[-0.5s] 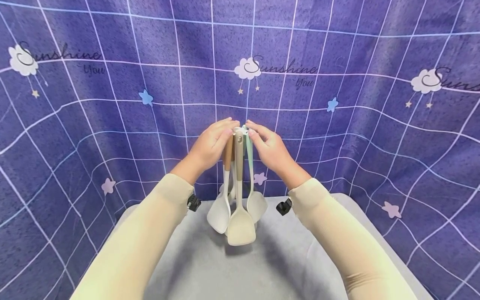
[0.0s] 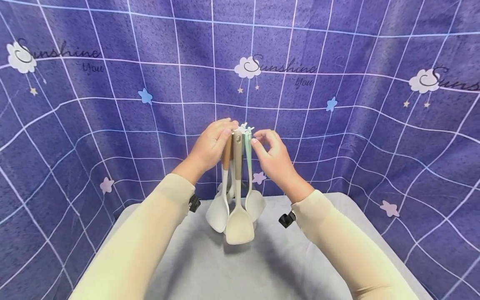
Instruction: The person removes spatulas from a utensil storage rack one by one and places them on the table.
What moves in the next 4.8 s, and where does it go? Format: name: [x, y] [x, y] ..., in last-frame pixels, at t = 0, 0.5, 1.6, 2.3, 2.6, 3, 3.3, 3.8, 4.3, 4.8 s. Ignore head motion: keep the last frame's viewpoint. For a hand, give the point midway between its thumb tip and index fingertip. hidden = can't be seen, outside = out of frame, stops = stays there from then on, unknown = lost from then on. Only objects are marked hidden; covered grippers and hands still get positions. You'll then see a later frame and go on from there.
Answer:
beige spatula with taupe handle: [239, 195] [239, 195] [238, 194] [238, 193] [237, 193] [237, 193] [238, 194] [243, 193] [266, 180] [289, 169]
right hand: [248, 138] [242, 152] [229, 160] [228, 159] [228, 159] [228, 160] [229, 161] [236, 158] [261, 144] [286, 133]

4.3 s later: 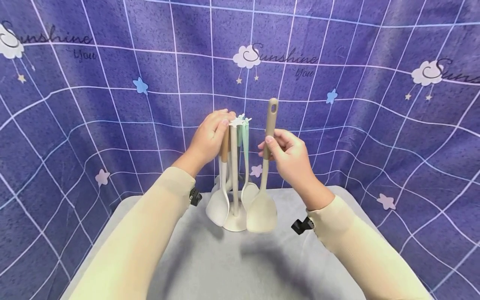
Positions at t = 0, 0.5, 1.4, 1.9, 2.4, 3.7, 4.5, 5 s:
beige spatula with taupe handle: [265, 172] [288, 162] [318, 159] [333, 169] [347, 184] hidden hidden [339, 198]
right hand: [260, 136] [286, 126] [315, 122] [329, 133] [337, 148] unknown

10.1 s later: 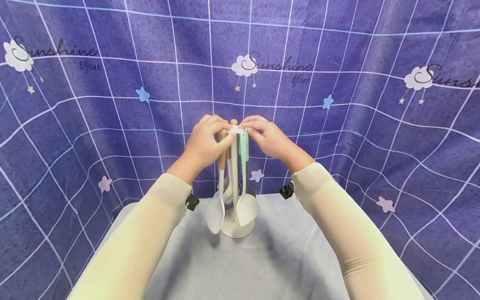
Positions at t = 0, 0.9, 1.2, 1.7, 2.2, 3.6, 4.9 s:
white spatula with mint handle: [245, 179] [235, 184] stops
left hand: [229, 131] [222, 131] [219, 130] stops
right hand: [238, 129] [235, 132] [234, 133] [233, 133] [242, 131] [223, 156] [225, 157]

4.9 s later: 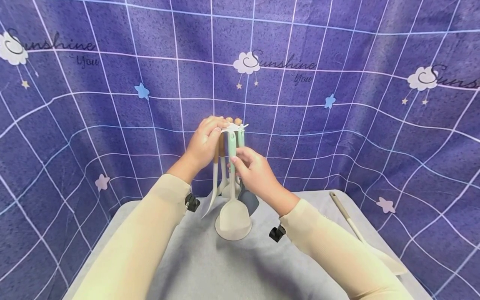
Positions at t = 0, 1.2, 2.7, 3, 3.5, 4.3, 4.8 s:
white spatula with mint handle: [233, 183] [277, 166] [321, 185] [326, 193] [332, 208] [336, 218] [331, 223]
right hand: [226, 157] [274, 138] [313, 152] [316, 161] [320, 176] [323, 194] [320, 204]

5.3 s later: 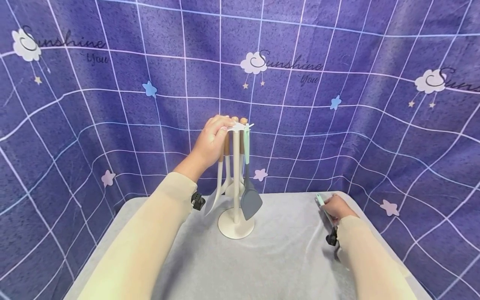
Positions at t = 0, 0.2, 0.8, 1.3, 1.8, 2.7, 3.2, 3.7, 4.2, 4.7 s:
white spatula with mint handle: [331, 223] [332, 222] [328, 219] [326, 217] [341, 255] [341, 255] [341, 255] hidden hidden hidden
right hand: [318, 207] [318, 208] [317, 209] [320, 212] [312, 198] [257, 119] [237, 121] stops

